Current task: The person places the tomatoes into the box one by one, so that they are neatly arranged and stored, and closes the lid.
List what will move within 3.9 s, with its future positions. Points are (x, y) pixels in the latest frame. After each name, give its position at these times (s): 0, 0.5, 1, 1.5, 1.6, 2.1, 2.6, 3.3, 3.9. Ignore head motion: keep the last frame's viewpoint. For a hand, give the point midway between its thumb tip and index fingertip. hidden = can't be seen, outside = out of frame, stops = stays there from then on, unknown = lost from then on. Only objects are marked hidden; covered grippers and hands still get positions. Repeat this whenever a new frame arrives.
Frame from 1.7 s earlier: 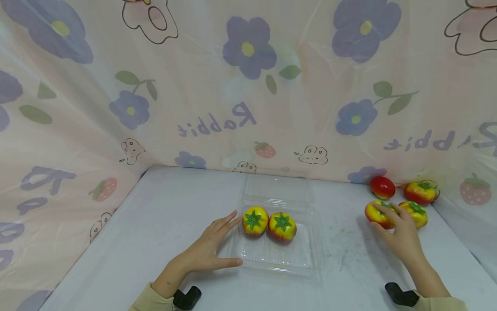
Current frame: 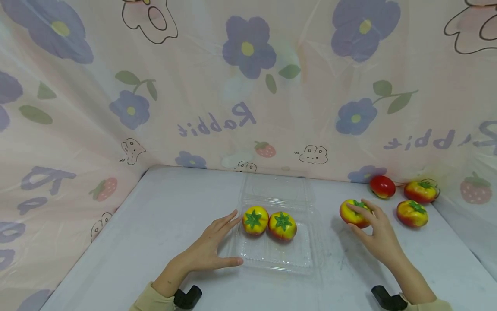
red and yellow tomato: (355, 213) (349, 215) (341, 215) (331, 213) (329, 214) (318, 215) (313, 219) (308, 220) (308, 221)
right hand: (353, 216) (347, 218) (339, 219) (330, 220) (328, 220) (316, 222) (307, 226) (300, 230) (307, 223)

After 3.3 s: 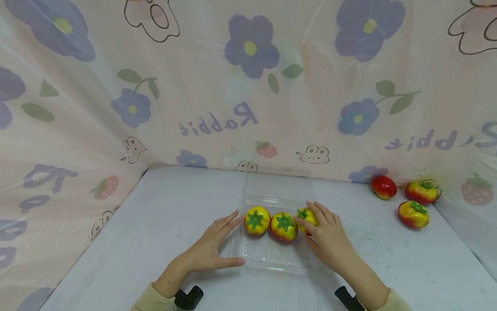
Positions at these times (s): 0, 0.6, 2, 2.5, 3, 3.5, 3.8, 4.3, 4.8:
right hand: (302, 230) (308, 223) (304, 231) (310, 230) (318, 229) (325, 226) (329, 225) (335, 223) (341, 220)

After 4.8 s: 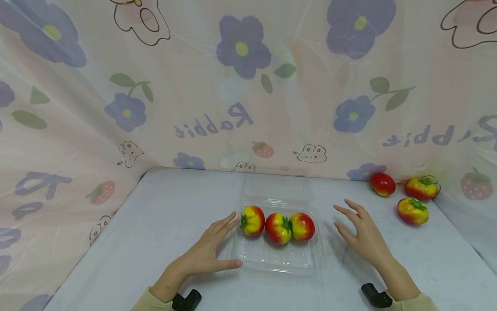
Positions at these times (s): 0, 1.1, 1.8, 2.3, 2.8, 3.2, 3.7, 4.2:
right hand: (339, 218) (355, 212) (364, 212) (372, 212) (379, 212) (387, 211) (399, 209) (409, 207)

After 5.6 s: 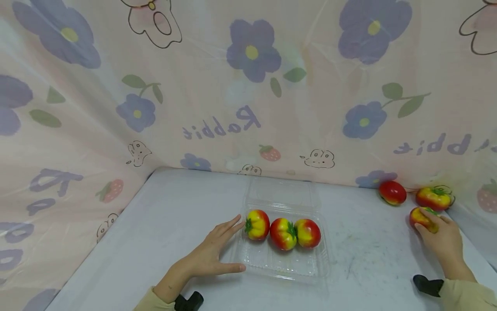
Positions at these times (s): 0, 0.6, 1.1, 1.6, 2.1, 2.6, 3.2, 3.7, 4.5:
red and yellow tomato: (424, 219) (420, 221) (412, 220) (401, 214) (390, 211) (379, 209) (365, 206) (355, 206) (328, 208)
right hand: (427, 216) (424, 218) (414, 219) (402, 215) (390, 213) (380, 212) (365, 212) (355, 212) (330, 217)

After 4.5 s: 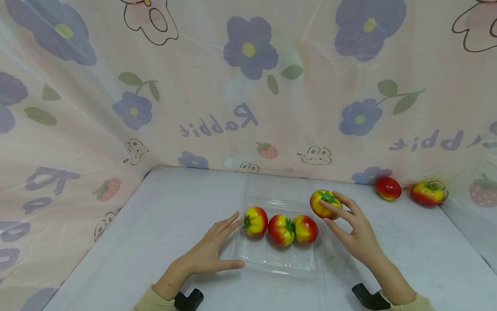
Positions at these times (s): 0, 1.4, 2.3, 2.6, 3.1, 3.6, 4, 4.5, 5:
red and yellow tomato: (325, 204) (284, 221) (262, 240) (258, 244) (254, 247) stops
right hand: (327, 213) (285, 232) (263, 252) (258, 256) (255, 256) (261, 254) (271, 249) (291, 239) (306, 233)

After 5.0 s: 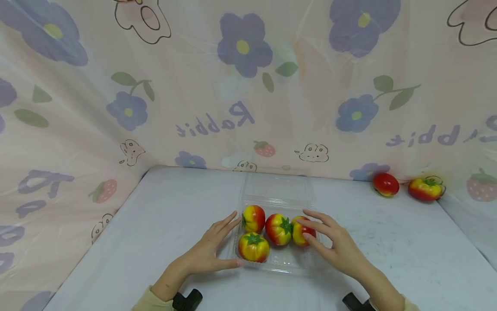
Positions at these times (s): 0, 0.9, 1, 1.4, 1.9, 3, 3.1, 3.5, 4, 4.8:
right hand: (304, 231) (320, 221) (322, 220) (331, 215) (339, 211) (358, 207) (359, 207) (365, 206) (370, 204) (384, 202)

